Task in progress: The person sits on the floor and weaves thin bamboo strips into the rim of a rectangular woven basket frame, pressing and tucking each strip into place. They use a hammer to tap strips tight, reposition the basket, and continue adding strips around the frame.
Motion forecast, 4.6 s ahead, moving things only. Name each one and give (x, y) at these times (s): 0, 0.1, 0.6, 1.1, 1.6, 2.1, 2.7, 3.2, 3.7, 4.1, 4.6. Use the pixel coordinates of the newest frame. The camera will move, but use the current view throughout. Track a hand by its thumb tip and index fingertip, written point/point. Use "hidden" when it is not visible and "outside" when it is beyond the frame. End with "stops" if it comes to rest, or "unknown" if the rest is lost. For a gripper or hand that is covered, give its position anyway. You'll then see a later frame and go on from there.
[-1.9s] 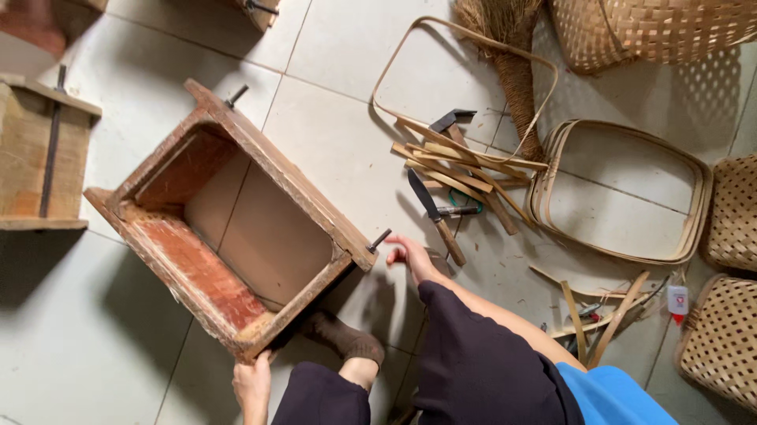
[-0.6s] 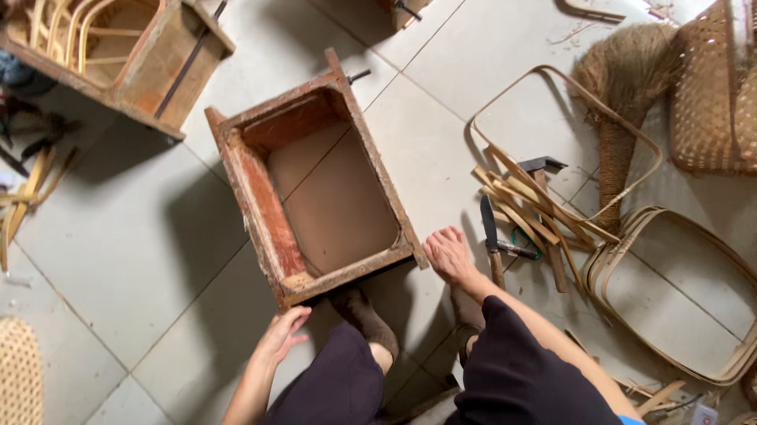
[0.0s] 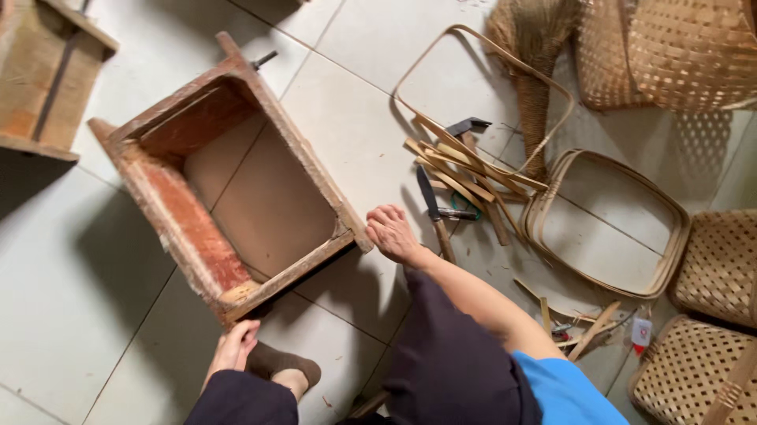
rectangular wooden basket mold: (231, 189) (232, 188) (227, 188) (231, 189) (231, 192) (229, 192) (231, 192) (247, 186) (261, 176) (259, 170) (287, 206)
dark metal socket wrench: (458, 214) (458, 214) (458, 214) (458, 214) (464, 203) (469, 193) (379, 231) (390, 220) (402, 198) hidden hidden
left hand: (252, 319)/(249, 330) (252, 322)/(247, 332) (252, 327)/(249, 334) (258, 321)/(258, 324) (256, 322)/(257, 321) (253, 322)/(252, 322) (256, 326)/(256, 323) (265, 313)/(267, 312) (274, 299)/(279, 304) (271, 293)/(278, 295) (301, 327)/(306, 322)
right hand: (367, 227)/(369, 227) (366, 230)/(371, 232) (368, 236)/(367, 231) (370, 229)/(374, 230) (430, 205)/(427, 191) (474, 208)/(466, 187) (395, 226)/(375, 227) (379, 227)/(374, 221) (377, 221)/(377, 211) (372, 219)/(375, 210) (393, 246)/(399, 237)

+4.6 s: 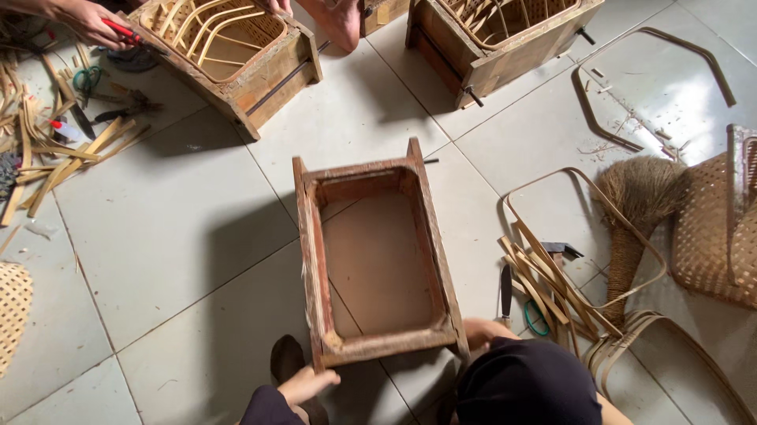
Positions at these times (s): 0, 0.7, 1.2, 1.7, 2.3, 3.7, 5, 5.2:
left hand: (337, 373)/(338, 371) (338, 386)/(326, 361) (336, 382)/(330, 378) (332, 385)/(321, 393) (333, 389)/(323, 395) (333, 398)/(342, 387) (345, 382)/(333, 384) (342, 389)/(329, 390)
right hand: (448, 338)/(455, 333) (455, 343)/(453, 332) (458, 347)/(449, 329) (455, 346)/(448, 332) (457, 340)/(454, 331) (451, 345)/(455, 339) (455, 349)/(457, 344) (457, 358)/(454, 352)

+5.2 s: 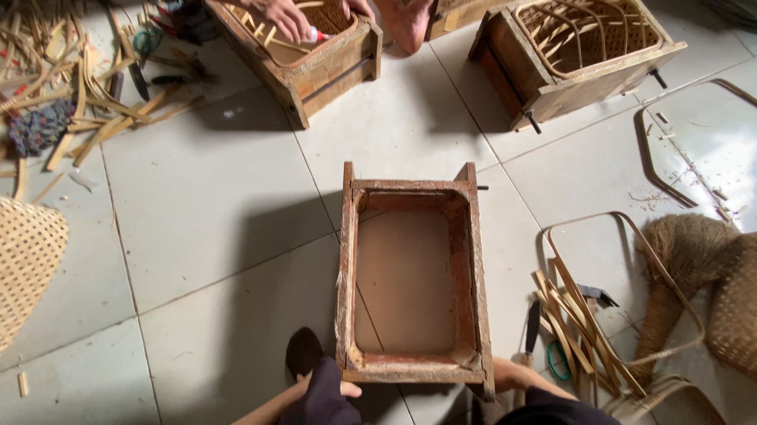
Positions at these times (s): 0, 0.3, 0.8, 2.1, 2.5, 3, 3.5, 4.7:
rectangular wooden basket mold: (413, 281) (406, 289) (400, 291) (409, 297) stops
dark metal socket wrench: hidden hidden (488, 203) (500, 204) (504, 205) stops
left hand: (348, 394)/(334, 392) (325, 276)/(318, 272) (351, 193)/(343, 207) (355, 197)/(350, 208) (357, 191)/(348, 206) (358, 195)/(353, 207) stops
right hand: (468, 386)/(465, 379) (550, 349)/(543, 340) (485, 206)/(480, 191) (458, 198)/(460, 188) (457, 205)/(466, 198) (456, 202)/(465, 189) (476, 205)/(476, 184) (454, 208)/(458, 206)

